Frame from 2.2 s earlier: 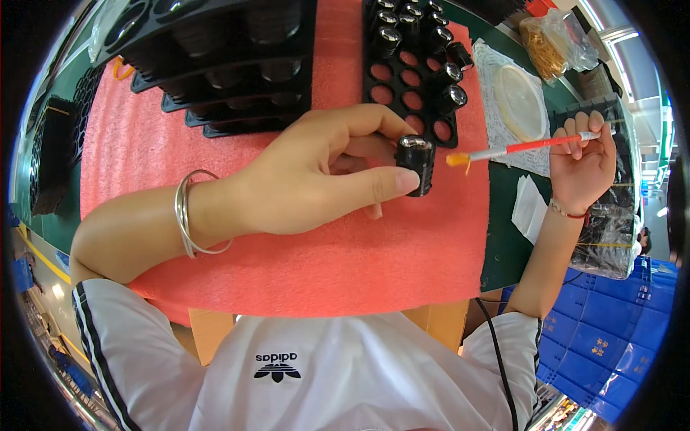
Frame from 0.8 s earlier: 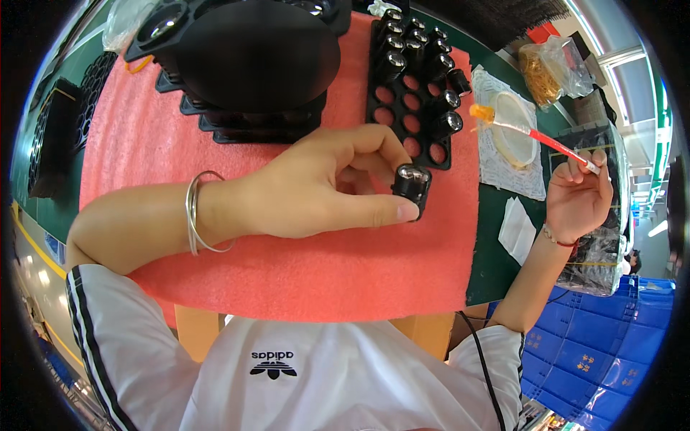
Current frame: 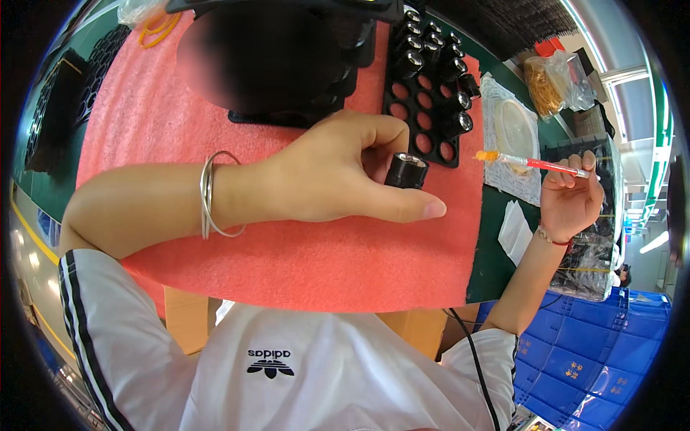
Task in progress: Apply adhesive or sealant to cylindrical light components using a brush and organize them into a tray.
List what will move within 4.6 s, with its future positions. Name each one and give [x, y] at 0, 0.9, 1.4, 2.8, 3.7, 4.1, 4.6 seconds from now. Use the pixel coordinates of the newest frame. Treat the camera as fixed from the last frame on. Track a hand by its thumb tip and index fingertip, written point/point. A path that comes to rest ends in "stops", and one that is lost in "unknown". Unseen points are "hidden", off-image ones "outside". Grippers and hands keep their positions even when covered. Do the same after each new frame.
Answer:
red-handled brush: [542, 165] [531, 169] [536, 169] [527, 171] [517, 183] [517, 184] [516, 190]
black cylindrical light component: [406, 173] [423, 172] [428, 169] [426, 165] [424, 172] [425, 176] [424, 185]
left hand: [414, 216]/[384, 178] [411, 205]/[413, 156] [419, 190]/[430, 156] [420, 196]/[421, 154] [419, 206]/[418, 165] [419, 208]/[416, 171] [416, 216]/[416, 177]

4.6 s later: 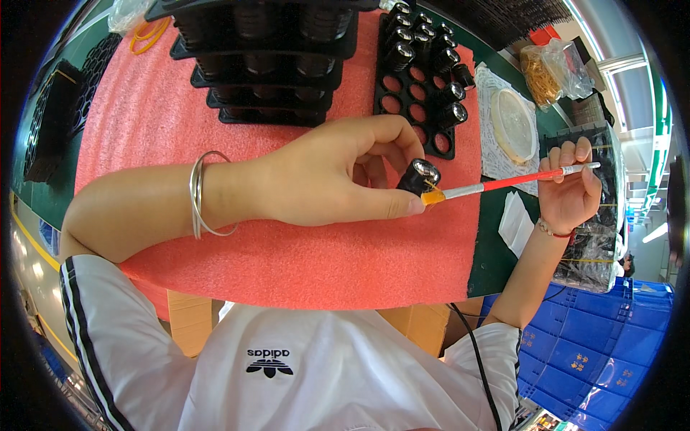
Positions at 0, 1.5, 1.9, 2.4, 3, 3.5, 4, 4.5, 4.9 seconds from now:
red-handled brush: [514, 181] [535, 229] [575, 122] [592, 91] [583, 85] [564, 85] [574, 92] [574, 93] [602, 148]
black cylindrical light component: [418, 178] [417, 186] [418, 184] [421, 176] [419, 201] [477, 123] outside outside hidden
left hand: [411, 210]/[410, 170] [406, 218]/[409, 181] [408, 215]/[412, 178] [411, 197]/[419, 162] [401, 228]/[416, 191] [404, 157]/[466, 69] outside outside [415, 214]/[478, 167]
right hand: [591, 173]/[581, 157] [590, 163]/[580, 162] [608, 162]/[602, 159] [601, 158]/[594, 143] [599, 160]/[592, 142] [597, 158]/[588, 149] [610, 169]/[603, 161] [611, 167]/[601, 151] [623, 176]/[605, 147]

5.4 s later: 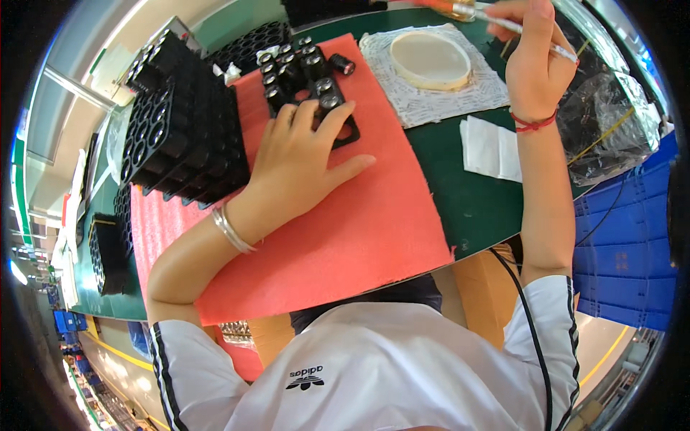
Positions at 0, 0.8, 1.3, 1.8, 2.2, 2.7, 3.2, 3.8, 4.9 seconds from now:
red-handled brush: [451, 8] [497, 52] [427, 107] [425, 93] [434, 80] [409, 101] [426, 71] [430, 51] [449, 17]
black cylindrical light component: [330, 107] [287, 177] [281, 169] [274, 167] [278, 168] [280, 168] [291, 190] [119, 88] hidden
left hand: [358, 161]/[349, 105] [289, 195]/[286, 156] [290, 193]/[288, 166] [278, 188]/[286, 159] [282, 189]/[288, 156] [288, 186]/[284, 161] [301, 214]/[296, 183] [121, 96]/[117, 90] [106, 115]/[83, 86]
right hand: [552, 7]/[497, 15] [586, 20]/[544, 43] [563, 4]/[533, 53] [568, 12]/[532, 57] outside/[530, 38] [546, 7]/[515, 51] [551, 1]/[527, 38] [545, 11]/[517, 32] [562, 18]/[550, 34]

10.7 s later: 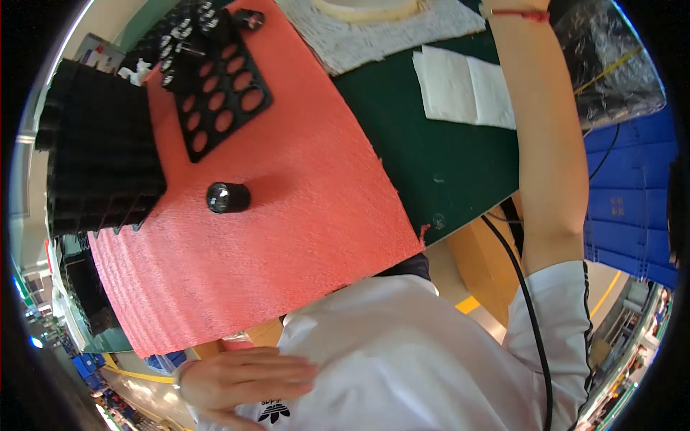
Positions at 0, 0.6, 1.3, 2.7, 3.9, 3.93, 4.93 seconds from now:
red-handled brush: hidden outside outside outside [384, 2] [372, 5] outside
black cylindrical light component: [227, 197] [227, 197] [234, 200] [213, 197] [171, 169] [172, 169] [173, 162]
left hand: [278, 418]/[301, 373] [226, 251]/[185, 197] [247, 218]/[232, 192] [228, 224]/[221, 186] [190, 192]/[193, 169] [193, 192]/[192, 170] [178, 181]/[197, 148]

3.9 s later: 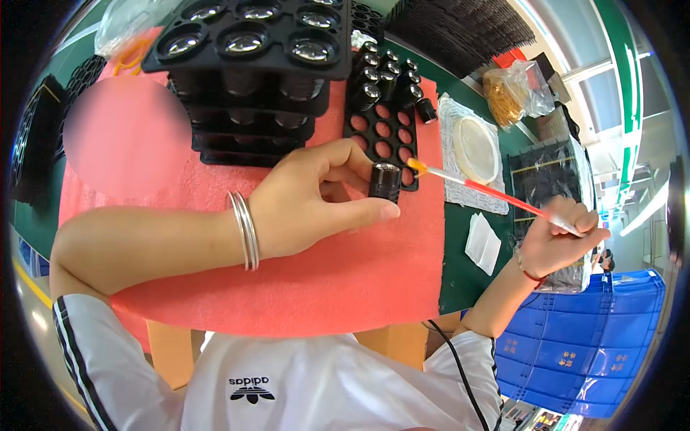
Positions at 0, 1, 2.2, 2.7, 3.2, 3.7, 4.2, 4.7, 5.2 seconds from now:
red-handled brush: [500, 195] [510, 191] [483, 179] [485, 186] [511, 177] [492, 182] [521, 152] [517, 143] [555, 123]
black cylindrical light component: [385, 183] [387, 178] [390, 180] [390, 178] [388, 175] [387, 178] [443, 341] outside outside
left hand: [385, 214]/[370, 187] [383, 196]/[383, 176] [397, 194]/[385, 186] [395, 192]/[384, 184] [386, 188]/[388, 173] [386, 194]/[385, 176] [408, 342]/[455, 304] outside outside
right hand: [609, 234]/[579, 232] [606, 217]/[578, 221] [589, 206]/[569, 204] [588, 212]/[571, 209] [597, 204]/[579, 204] [590, 200]/[570, 203] [590, 192]/[576, 190] [586, 183]/[570, 181] [595, 201]/[582, 182]

